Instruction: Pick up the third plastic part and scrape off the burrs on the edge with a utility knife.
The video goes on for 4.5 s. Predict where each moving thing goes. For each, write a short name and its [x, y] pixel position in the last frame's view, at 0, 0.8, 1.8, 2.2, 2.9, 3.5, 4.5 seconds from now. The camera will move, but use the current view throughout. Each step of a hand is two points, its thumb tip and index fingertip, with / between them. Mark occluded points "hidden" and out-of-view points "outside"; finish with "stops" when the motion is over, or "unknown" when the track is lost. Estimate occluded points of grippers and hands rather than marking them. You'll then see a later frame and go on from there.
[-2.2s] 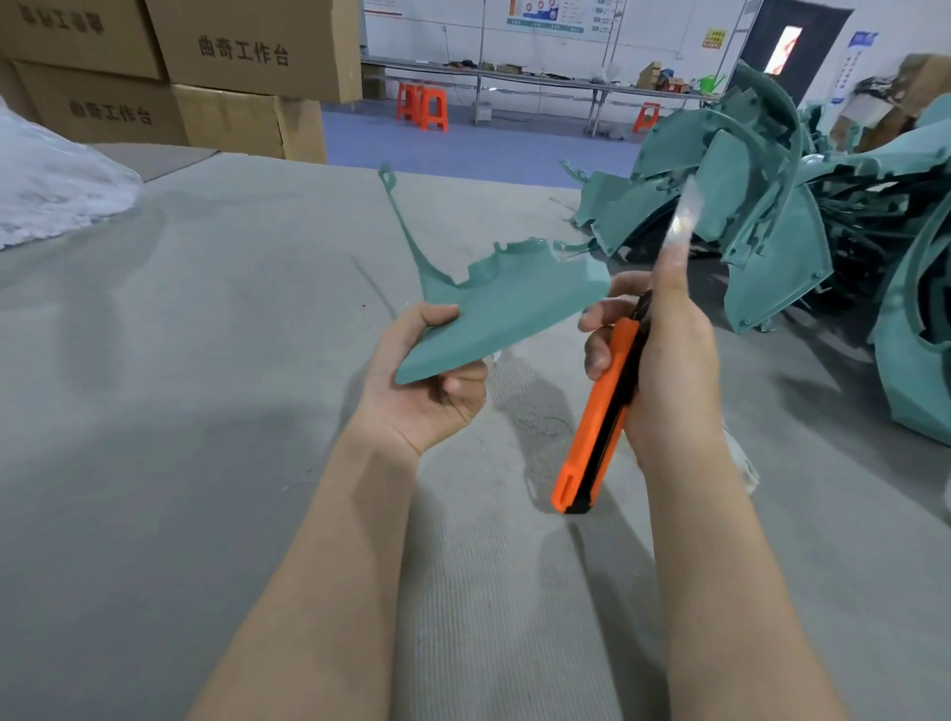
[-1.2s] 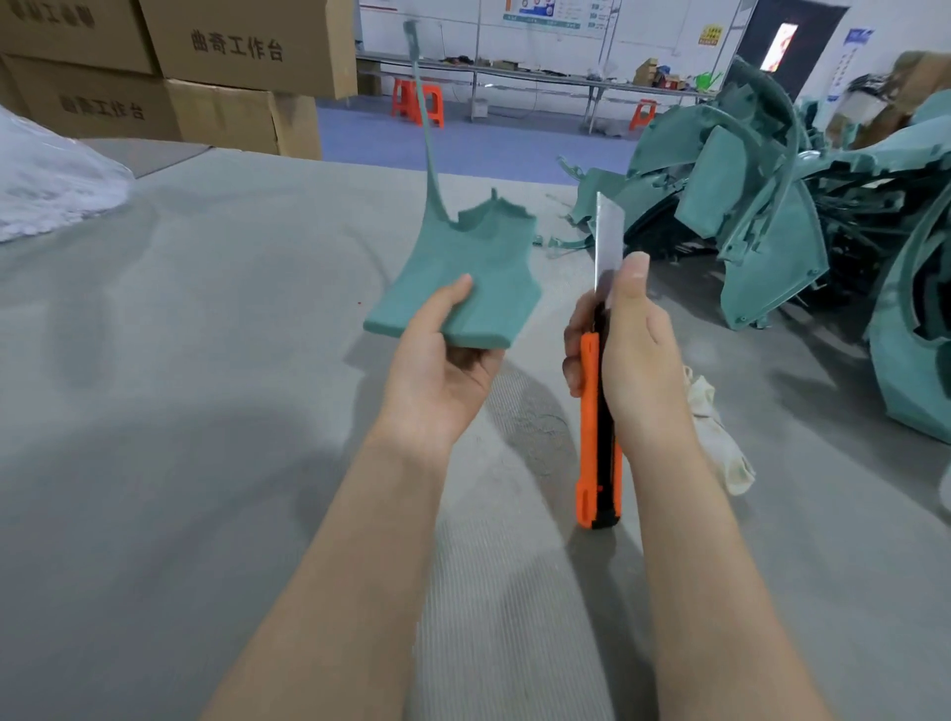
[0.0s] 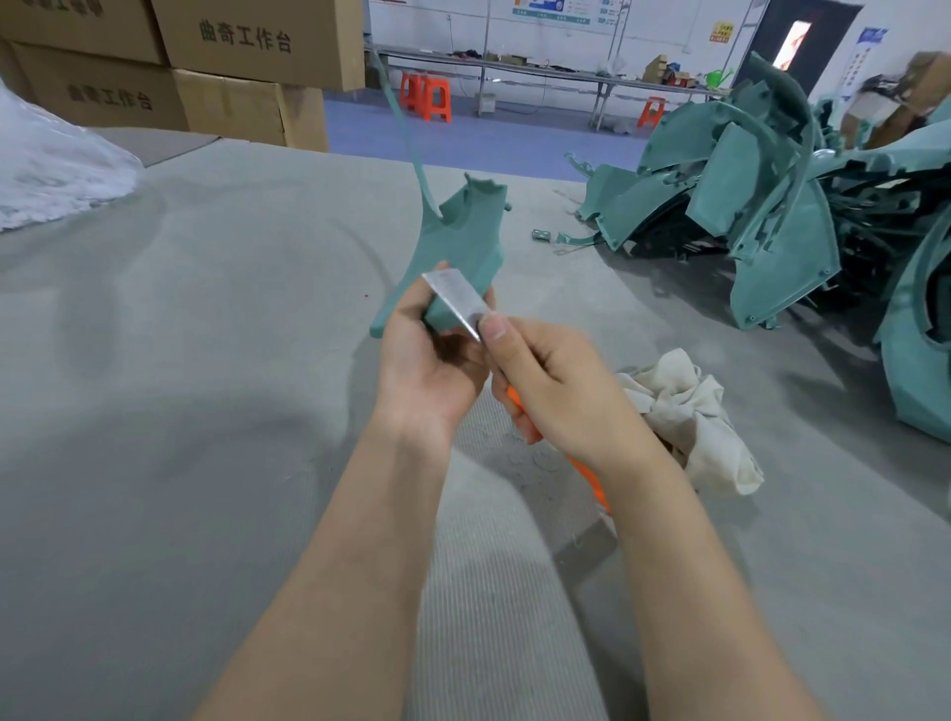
green plastic part with long thin arm: [453, 253] [508, 277] [488, 276] [485, 263] [491, 270] [480, 259] [495, 262]
orange and black utility knife: [520, 401] [600, 366] [559, 386] [531, 410] [553, 388] [532, 407] [548, 384]
left hand: [460, 267]/[473, 267] [489, 302]/[516, 298] [474, 293]/[495, 295] [467, 291]/[488, 289] [477, 290]/[497, 287] [458, 289]/[483, 279] [482, 281]/[498, 283]
right hand: [482, 313]/[495, 387] [608, 258]/[592, 338] [537, 290]/[546, 371] [485, 319]/[508, 396] [536, 284]/[536, 366] [497, 304]/[504, 388] [541, 277]/[532, 358]

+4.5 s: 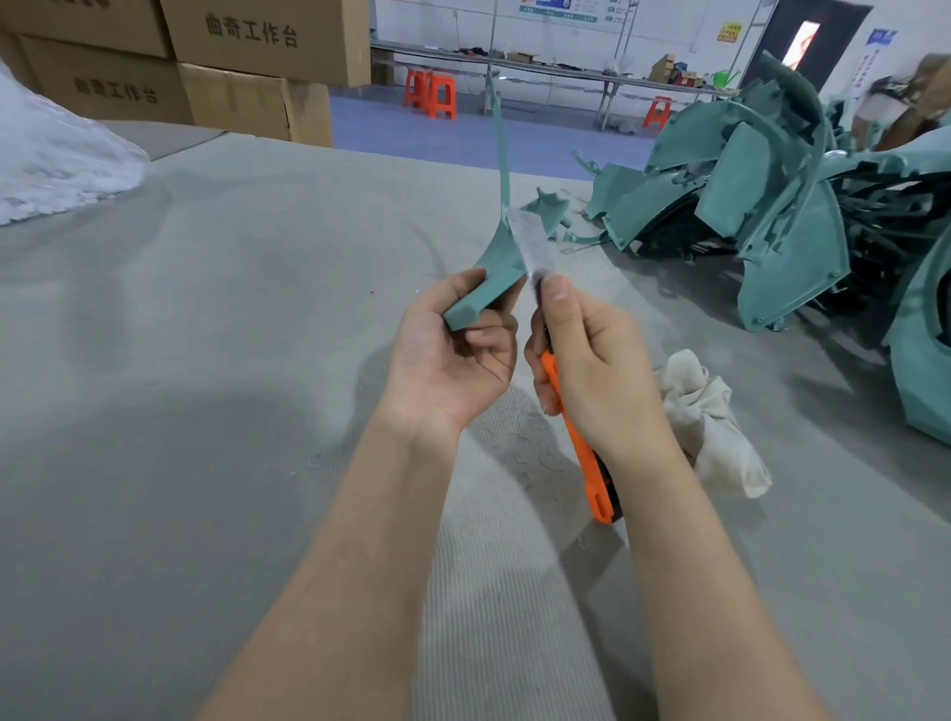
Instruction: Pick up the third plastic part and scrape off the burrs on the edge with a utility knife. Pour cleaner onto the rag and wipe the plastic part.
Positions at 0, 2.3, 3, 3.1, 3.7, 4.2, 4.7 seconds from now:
green plastic part with long thin arm: [502, 260] [446, 362] stops
orange and black utility knife: [560, 384] [611, 460] stops
off-white rag: [710, 424] [710, 424] [710, 424] [710, 424] [710, 424] [698, 417] [506, 115]
white DEXCON cleaner jug: hidden hidden [664, 186] [622, 203] [607, 213] stops
white jug cap: hidden hidden [620, 37] [570, 72] [576, 101] stops

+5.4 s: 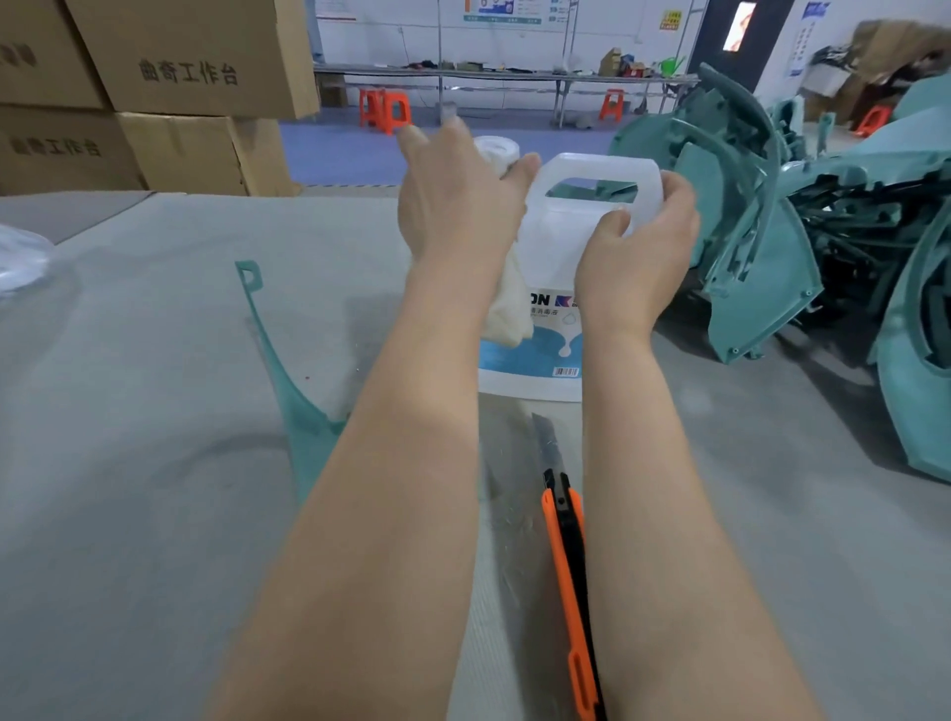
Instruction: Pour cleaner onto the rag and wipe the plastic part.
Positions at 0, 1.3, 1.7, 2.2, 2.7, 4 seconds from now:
off-white rag: [507, 305] [421, 450] [470, 382] [476, 385] [507, 399] [398, 373]
white DEXCON cleaner jug: [562, 275] [621, 274] [590, 289] [534, 271] [553, 256] [570, 260]
white jug cap: [496, 152] hidden hidden hidden hidden [478, 439]
left hand: [532, 145]/[461, 122] [465, 394]/[427, 378] [522, 257]/[458, 209] [514, 245]/[442, 234] [548, 257]/[473, 251] [376, 352]/[384, 318]
right hand: [631, 206]/[662, 171] [732, 163]/[747, 128] [684, 151]/[692, 113] [668, 277]/[668, 313] [614, 316]/[547, 318] [637, 321]/[579, 323]

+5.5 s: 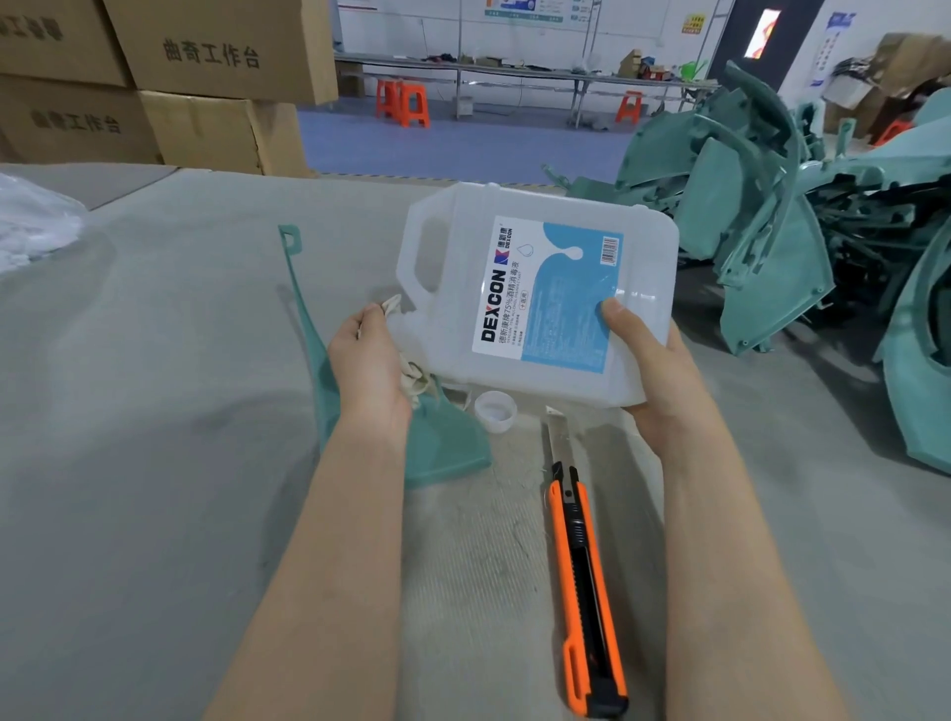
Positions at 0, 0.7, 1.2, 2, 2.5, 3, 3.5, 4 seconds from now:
off-white rag: [412, 372] [415, 378] [417, 380] [417, 380] [430, 311] [615, 181] [417, 290] [516, 347]
white DEXCON cleaner jug: [542, 294] [539, 289] [538, 285] [537, 284] [562, 279] [661, 276] [652, 282] [652, 282]
white jug cap: [495, 410] [495, 410] [495, 410] [495, 410] [495, 410] [496, 409] [497, 408] [699, 95]
left hand: [377, 316]/[394, 306] [377, 325]/[395, 321] [384, 330]/[398, 320] [385, 333]/[398, 325] [394, 261]/[406, 270] [587, 128]/[608, 142] [373, 250]/[379, 270] [565, 253]/[523, 249]
right hand: [599, 305]/[616, 287] [596, 291]/[618, 261] [594, 284]/[618, 247] [596, 283]/[620, 243] [637, 302]/[613, 308] [666, 361]/[639, 370] [499, 416]/[479, 381] [663, 86]/[747, 23]

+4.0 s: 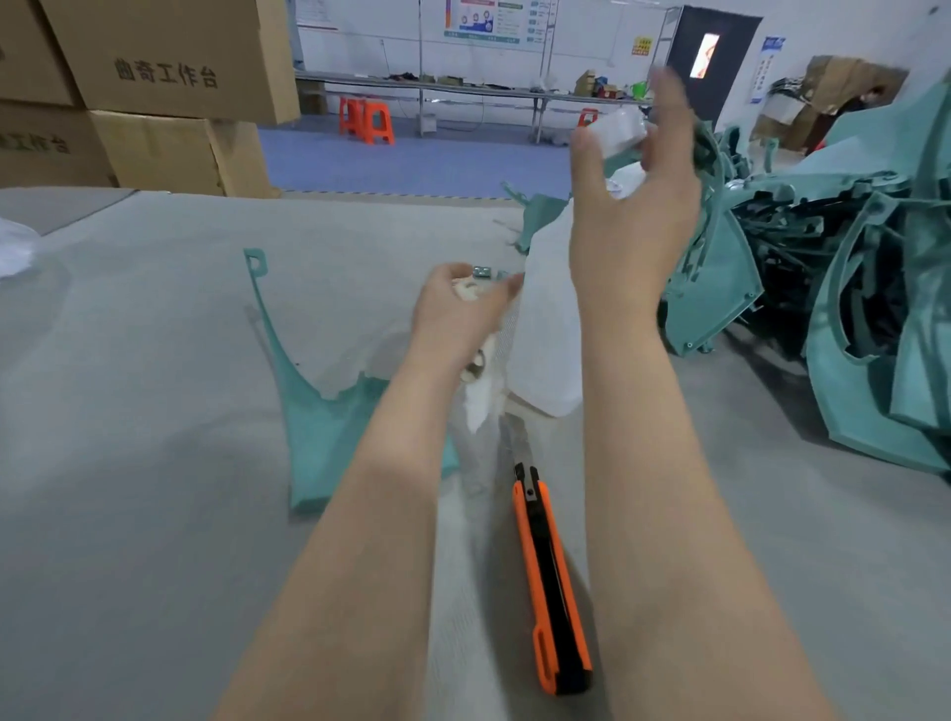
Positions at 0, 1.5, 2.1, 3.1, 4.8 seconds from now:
green plastic part with long thin arm: [334, 439] [334, 439] [334, 439] [359, 431] hidden
off-white rag: [475, 357] [549, 289] hidden [422, 392] hidden
white DEXCON cleaner jug: [553, 297] [590, 262] [573, 255] stops
white jug cap: [618, 131] [580, 181] [537, 159] stops
left hand: [515, 269]/[478, 265] [581, 288]/[524, 237] [503, 323]/[488, 307] [326, 389]/[274, 397] unknown
right hand: [585, 124]/[652, 72] [626, 228]/[654, 197] [527, 357]/[550, 339] [413, 410]/[424, 368] [614, 327]/[649, 325]

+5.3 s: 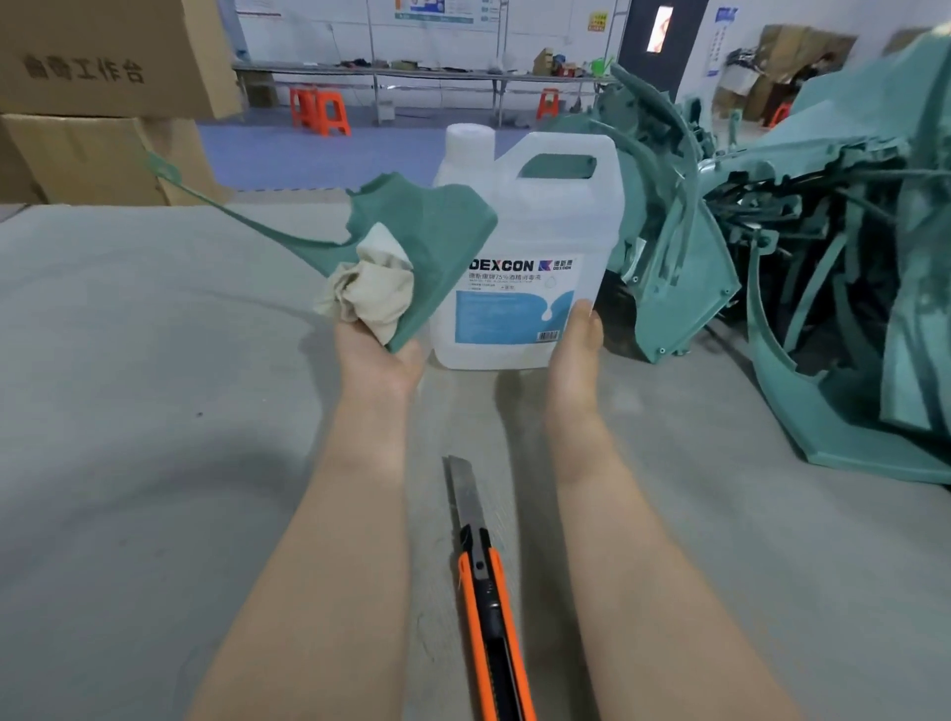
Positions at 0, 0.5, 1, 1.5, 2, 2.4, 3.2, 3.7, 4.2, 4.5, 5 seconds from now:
green plastic part with long thin arm: [419, 238] [416, 220] [588, 198] outside [683, 361] [326, 411] [347, 418] [297, 442] [277, 402] [272, 413] [312, 393]
off-white rag: [371, 287] [392, 278] [549, 289] [942, 489] [633, 401] [256, 477] [256, 417] [386, 385] [202, 458] [448, 440] [371, 468]
white DEXCON cleaner jug: [523, 253] [523, 255] [754, 295] outside outside hidden hidden hidden hidden hidden hidden
white jug cap: [470, 143] [468, 139] [707, 92] outside outside hidden hidden hidden hidden hidden hidden
left hand: [366, 286]/[388, 272] [394, 277]/[424, 260] [558, 301]/[570, 272] [912, 495]/outside [610, 388]/[639, 377] [221, 438]/[291, 433] [251, 451]/[312, 422] [229, 449]/[289, 420] [204, 449]/[271, 431] [224, 439]/[242, 415] [277, 435]/[293, 404]
right hand: [580, 302]/[578, 309] [601, 291]/[561, 291] [832, 344]/[760, 348] outside [858, 484]/[885, 424] [202, 522]/[247, 483] [245, 476]/[264, 415] [399, 439]/[406, 378] [243, 528]/[216, 464] [472, 418]/[433, 437] [355, 449]/[369, 410]

